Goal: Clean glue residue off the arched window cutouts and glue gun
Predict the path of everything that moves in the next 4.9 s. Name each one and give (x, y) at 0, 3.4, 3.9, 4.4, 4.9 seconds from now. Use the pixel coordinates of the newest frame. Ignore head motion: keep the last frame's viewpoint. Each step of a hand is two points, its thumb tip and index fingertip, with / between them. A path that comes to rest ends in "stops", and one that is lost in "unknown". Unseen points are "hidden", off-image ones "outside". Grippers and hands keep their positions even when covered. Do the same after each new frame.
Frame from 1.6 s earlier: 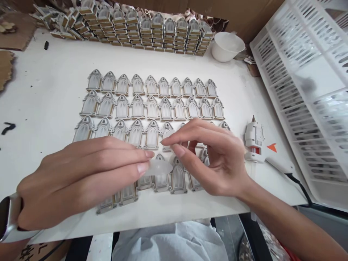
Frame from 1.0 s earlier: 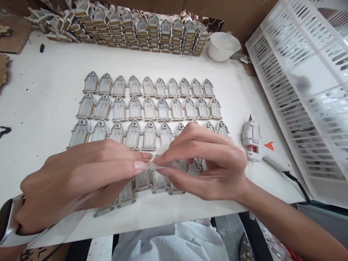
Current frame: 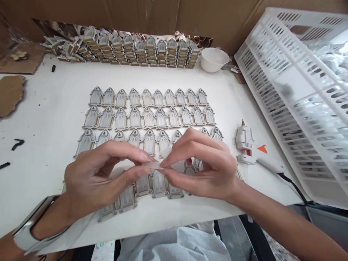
translucent arched plastic pane: (155, 166) (144, 154) (145, 154) (144, 153) (147, 158)
white hot glue gun: (246, 147) (238, 203) (239, 202) (237, 202) (224, 199)
left hand: (147, 169)/(145, 159) (146, 156)/(147, 143) (147, 155)/(147, 143) (149, 157)/(147, 146) (148, 160)/(147, 150)
right hand: (159, 165)/(164, 169) (201, 213)/(210, 215) (202, 213)/(209, 219) (199, 212)/(201, 213) (200, 208)/(187, 193)

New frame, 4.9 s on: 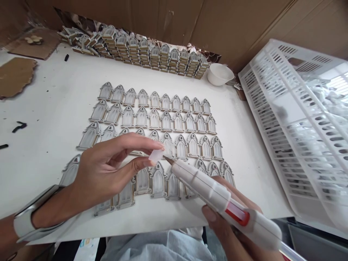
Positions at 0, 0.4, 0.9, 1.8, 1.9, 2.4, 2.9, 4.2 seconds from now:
translucent arched plastic pane: (156, 156) (141, 131) (133, 118) (148, 140) (147, 139) (147, 141) (151, 146) (154, 146)
white hot glue gun: (223, 203) (263, 162) (244, 156) (241, 154) stops
whitish translucent plastic piece: hidden hidden hidden hidden hidden (173, 142) (166, 150) (166, 152)
left hand: (155, 158)/(158, 148) (146, 136)/(144, 121) (129, 116)/(132, 107) (149, 143)/(150, 126) (148, 142)/(150, 126) (149, 142)/(151, 128) (150, 149)/(149, 139) (157, 146)/(155, 136)
right hand: (201, 210)/(189, 194) (251, 169)/(250, 167) (252, 169)/(245, 157) (169, 146)/(173, 139) (170, 144)/(174, 141) (182, 141)/(171, 145) (198, 156)/(174, 156) (185, 148)/(166, 166)

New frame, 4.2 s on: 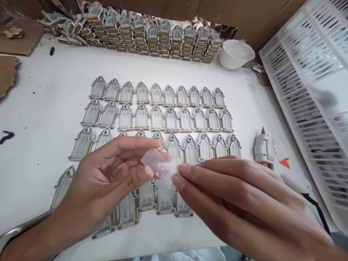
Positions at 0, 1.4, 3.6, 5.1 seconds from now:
translucent arched plastic pane: (155, 162) (157, 164) (163, 171) (165, 173)
left hand: (158, 165)/(155, 147) (161, 164)/(163, 146) (165, 170)/(172, 154) (171, 172)/(173, 156)
right hand: (200, 172)/(172, 195) (201, 172)/(180, 201) unknown

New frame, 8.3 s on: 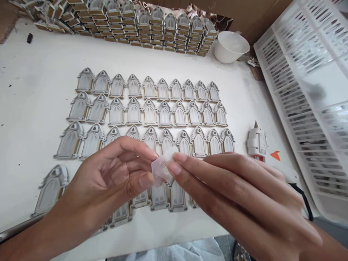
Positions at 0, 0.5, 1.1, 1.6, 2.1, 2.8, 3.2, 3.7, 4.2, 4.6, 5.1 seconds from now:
translucent arched plastic pane: (158, 170) (159, 170) (158, 171) (157, 169) (158, 170) (159, 175) (160, 178) (161, 185) (162, 200) (162, 197) (161, 194)
whitish translucent plastic piece: hidden hidden (179, 144) (187, 149) (188, 137) (188, 132) (188, 131) (187, 131) (186, 135) (184, 136) (182, 137)
left hand: (152, 173)/(145, 163) (155, 171)/(151, 163) (155, 165)/(153, 166) (152, 167)/(152, 161) (157, 166)/(159, 160) (154, 170)/(162, 162) (155, 171)/(164, 161) (154, 174)/(166, 150) (147, 188)/(168, 151) (150, 187)/(166, 150) (153, 182)/(166, 153)

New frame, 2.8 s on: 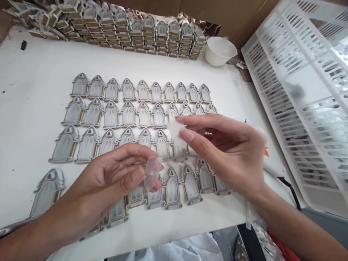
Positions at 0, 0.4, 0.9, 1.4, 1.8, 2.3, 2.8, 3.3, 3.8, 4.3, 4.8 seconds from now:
translucent arched plastic pane: (152, 173) (153, 176) (154, 183) (155, 197) (155, 194) (154, 191) (138, 153) (131, 156) (135, 163) (143, 175) (148, 176)
whitish translucent plastic piece: (177, 132) (177, 131) (176, 131) (176, 134) (175, 136) (174, 137) (186, 108) hidden hidden hidden hidden
left hand: (147, 169)/(155, 161) (148, 170)/(157, 160) (147, 173)/(159, 151) (140, 185)/(161, 151) (143, 185)/(159, 150) (146, 180)/(160, 153) (127, 152)/(136, 131) (119, 158)/(134, 131) (124, 164)/(131, 143) (138, 176)/(142, 163) (144, 171)/(148, 160)
right hand: (181, 134)/(178, 124) (179, 132)/(176, 120) (178, 130)/(174, 122) (176, 132)/(172, 125) (175, 134)/(169, 128) (174, 132)/(168, 129) (184, 106)/(182, 103) (217, 67)/(223, 62) (175, 96)/(176, 85) (165, 159)/(150, 157) (155, 172)/(154, 165)

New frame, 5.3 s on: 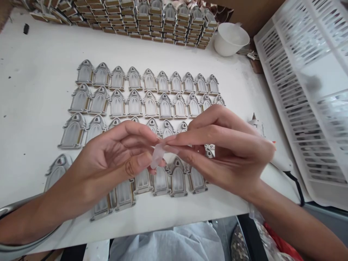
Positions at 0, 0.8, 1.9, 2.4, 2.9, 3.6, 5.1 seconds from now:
left hand: (151, 156)/(155, 144) (153, 155)/(157, 143) (159, 156)/(161, 146) (158, 157)/(159, 146) (156, 155)/(158, 144) (155, 148)/(163, 146) (155, 146)/(160, 153)
right hand: (166, 145)/(169, 143) (167, 142)/(170, 144) (184, 136)/(168, 147) (185, 136)/(168, 148) (181, 135)/(167, 139) (171, 145)/(168, 146) (161, 157)/(164, 153)

